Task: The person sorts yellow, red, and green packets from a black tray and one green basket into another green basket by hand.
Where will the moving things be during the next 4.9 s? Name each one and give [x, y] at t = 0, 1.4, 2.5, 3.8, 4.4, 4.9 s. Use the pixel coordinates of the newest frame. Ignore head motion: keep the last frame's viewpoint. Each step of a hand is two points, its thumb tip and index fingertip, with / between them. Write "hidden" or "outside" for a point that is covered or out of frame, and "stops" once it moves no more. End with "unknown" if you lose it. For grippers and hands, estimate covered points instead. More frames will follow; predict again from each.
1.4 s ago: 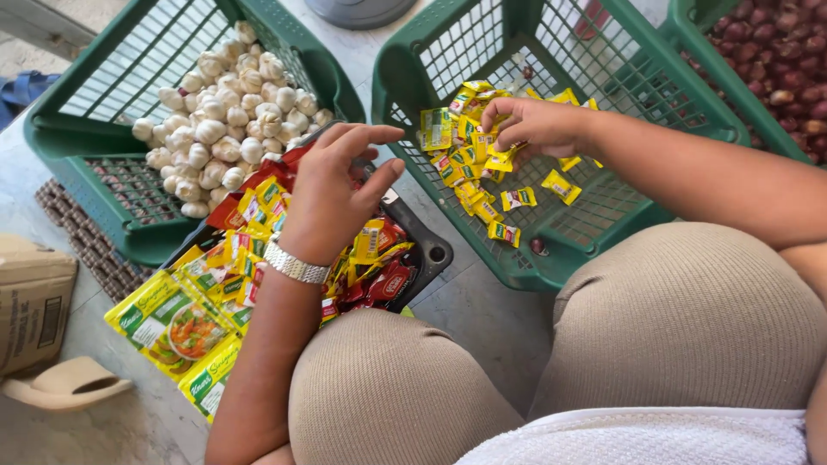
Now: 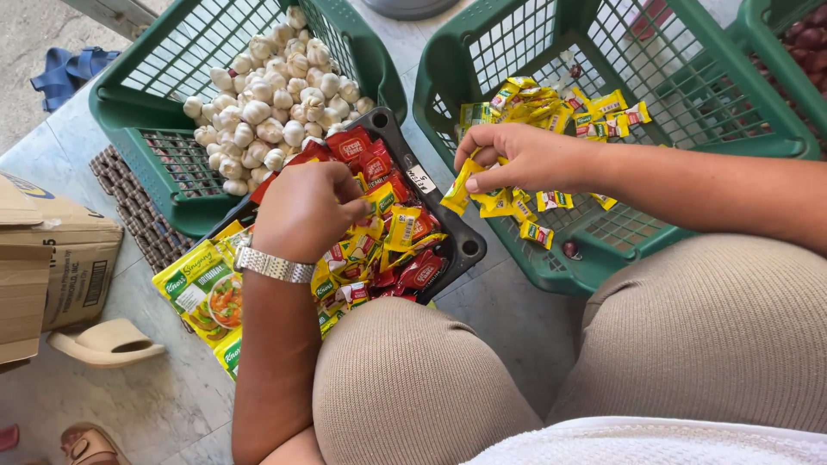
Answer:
yellow seasoning cube packet: [460, 190] [463, 193] [426, 209] hidden hidden hidden
yellow seasoning cube packet: [554, 200] [554, 200] hidden [545, 199] [525, 176] [501, 133]
left hand: [364, 209]/[354, 204] [440, 192]/[452, 172] [407, 208]/[411, 197] [491, 168]/[497, 147] [512, 180]/[524, 144] [494, 129]/[488, 104]
right hand: [467, 187]/[459, 173] [462, 167]/[438, 163] [443, 216]/[444, 206] [557, 202]/[542, 189] [530, 188]/[526, 177] [515, 146]/[507, 127]

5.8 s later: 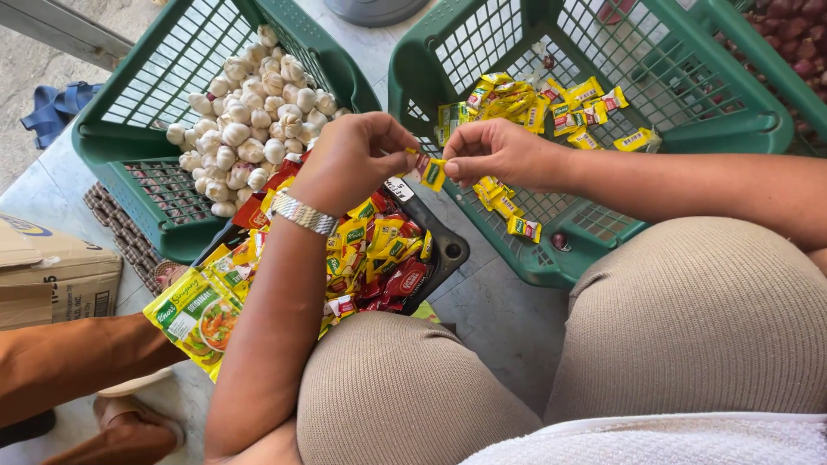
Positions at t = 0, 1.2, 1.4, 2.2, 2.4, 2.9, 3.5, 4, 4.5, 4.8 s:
yellow seasoning cube packet: hidden [494, 195] [494, 193] [492, 178] [474, 160] [460, 148] [377, 114] hidden hidden hidden
yellow seasoning cube packet: [523, 229] [523, 229] [523, 229] [523, 229] [523, 229] [523, 229] [523, 229] [523, 223] [504, 200] [444, 159]
left hand: [409, 160]/[411, 151] [487, 185]/[497, 163] [481, 193]/[488, 174] [477, 186]/[482, 161] [463, 172]/[465, 141] [448, 148]/[436, 145] [358, 103]/[354, 95] [326, 182]/[324, 176] [364, 139]/[351, 124] [421, 154]/[409, 134]
right hand: [449, 166]/[448, 169] [490, 214]/[468, 190] [492, 219]/[474, 185] [486, 163]/[472, 166] [479, 146]/[462, 144] [479, 152]/[472, 155] [521, 213]/[516, 201] [534, 235]/[532, 217] [507, 205]/[501, 193] [477, 168]/[464, 143]

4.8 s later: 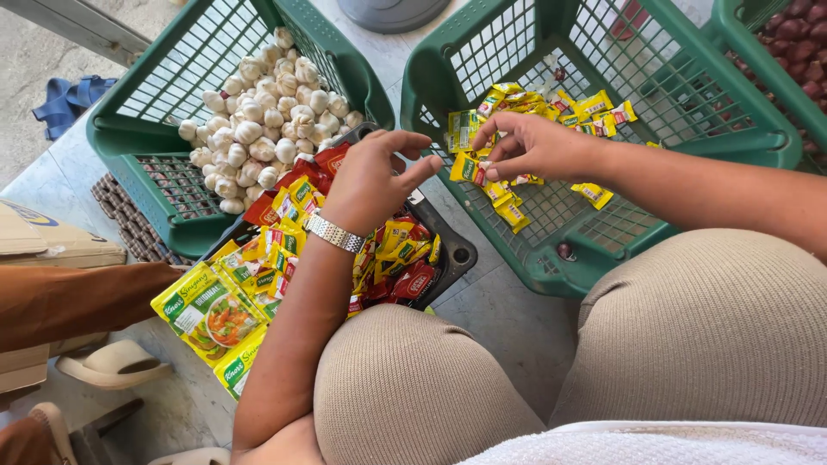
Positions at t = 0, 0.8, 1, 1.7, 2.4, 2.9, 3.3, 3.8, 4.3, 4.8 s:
yellow seasoning cube packet: [468, 169] [349, 196] hidden hidden hidden hidden hidden hidden hidden hidden
yellow seasoning cube packet: hidden hidden hidden [528, 171] [488, 144] [458, 149] [449, 150] [316, 184] hidden hidden
yellow seasoning cube packet: [592, 195] [592, 195] [592, 195] [592, 195] [592, 195] [592, 195] [592, 195] [592, 195] [571, 175] [473, 138]
left hand: [436, 162]/[425, 142] [335, 181]/[337, 171] [330, 200]/[333, 190] [410, 153]/[406, 132] [447, 173]/[443, 135] [441, 148]/[431, 143] [433, 145]/[428, 141] [343, 185]/[343, 179] [334, 205]/[334, 184] [428, 161]/[429, 137]
right hand: [489, 179]/[476, 154] [496, 179]/[487, 167] [497, 178]/[489, 167] [557, 188]/[528, 160] [491, 124]/[477, 125] [481, 145]/[476, 144] [481, 149]/[477, 160] [585, 177]/[572, 159] [592, 185]/[573, 160] [501, 163]/[479, 138]

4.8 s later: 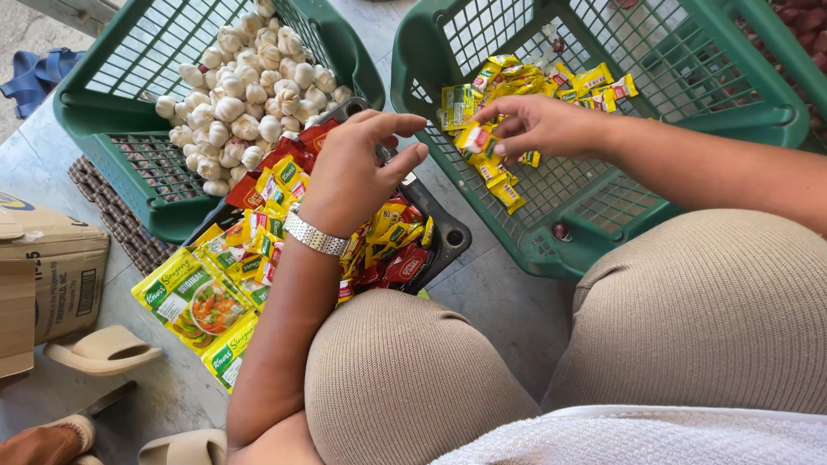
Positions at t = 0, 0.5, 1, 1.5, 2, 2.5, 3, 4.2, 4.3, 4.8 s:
yellow seasoning cube packet: [474, 139] [464, 156] [309, 134] hidden hidden hidden hidden hidden hidden hidden
yellow seasoning cube packet: [620, 89] [620, 89] [620, 89] [599, 95] [586, 112] [560, 86] [525, 126] [282, 125] [291, 126] hidden
yellow seasoning cube packet: [593, 141] [593, 141] [593, 141] [593, 141] [593, 141] [593, 141] [593, 141] [593, 141] [593, 141] [569, 151]
left hand: [422, 151]/[423, 126] [442, 168]/[429, 161] [311, 139]/[296, 140] [300, 126]/[308, 95] [309, 138]/[302, 107] [496, 104]/[509, 65] [470, 153]/[497, 123] [285, 128]/[282, 123] [297, 137]/[293, 130] [317, 113]/[299, 93]
right hand: [497, 151]/[474, 124] [474, 167]/[455, 137] [539, 122]/[533, 97] [597, 148]/[576, 104] [588, 135]/[575, 102] [566, 115]/[557, 76] [505, 141]/[476, 124] [563, 136]/[556, 110] [567, 149]/[559, 118] [583, 173]/[565, 144]

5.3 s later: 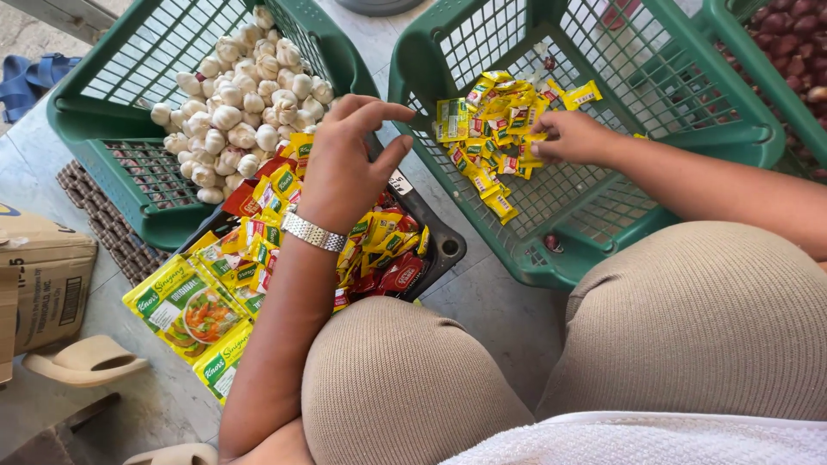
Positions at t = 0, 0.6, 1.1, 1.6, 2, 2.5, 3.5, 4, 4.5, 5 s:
yellow seasoning cube packet: [535, 139] [455, 133] [471, 143] [316, 132] [320, 130] hidden hidden hidden hidden hidden
yellow seasoning cube packet: [640, 138] [640, 138] [640, 138] [640, 138] [640, 138] [592, 142] [458, 153] [434, 146] hidden hidden
yellow seasoning cube packet: hidden hidden hidden [517, 160] [517, 160] [517, 160] [517, 160] [517, 160] [517, 160] [532, 182]
left hand: [408, 142]/[409, 114] [444, 152]/[441, 128] [450, 163]/[450, 149] [309, 140]/[305, 131] [313, 147]/[306, 127] [362, 129]/[353, 111] [439, 160]/[434, 157] [412, 146]/[414, 143] [307, 168]/[303, 161] [347, 129]/[348, 110]
right hand: [533, 150]/[532, 140] [486, 146]/[470, 134] [484, 157]/[476, 148] [518, 138]/[509, 126] [594, 155]/[589, 105] [605, 164]/[599, 156] [471, 165]/[466, 161] [475, 155]/[478, 162] [526, 197]/[496, 175] [537, 206]/[511, 186]

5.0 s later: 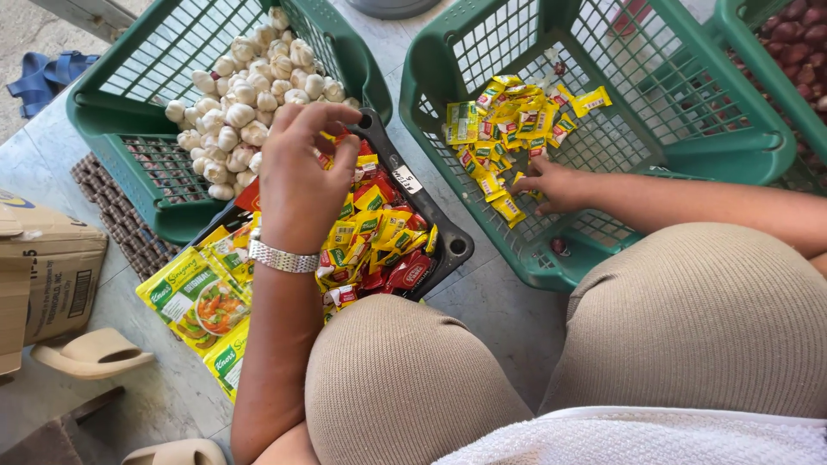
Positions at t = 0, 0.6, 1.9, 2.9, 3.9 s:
yellow seasoning cube packet: [535, 192] [552, 188] hidden hidden hidden
yellow seasoning cube packet: [491, 186] [491, 186] [491, 186] [509, 200] [450, 187]
left hand: [353, 140]/[354, 122] [383, 145]/[381, 119] [295, 215]/[287, 206] [418, 170]/[414, 143] [432, 182]/[425, 178]
right hand: [539, 214]/[513, 194] [560, 184]/[546, 161] [526, 227]/[494, 211] [523, 216]/[499, 196] [472, 177]/[466, 175]

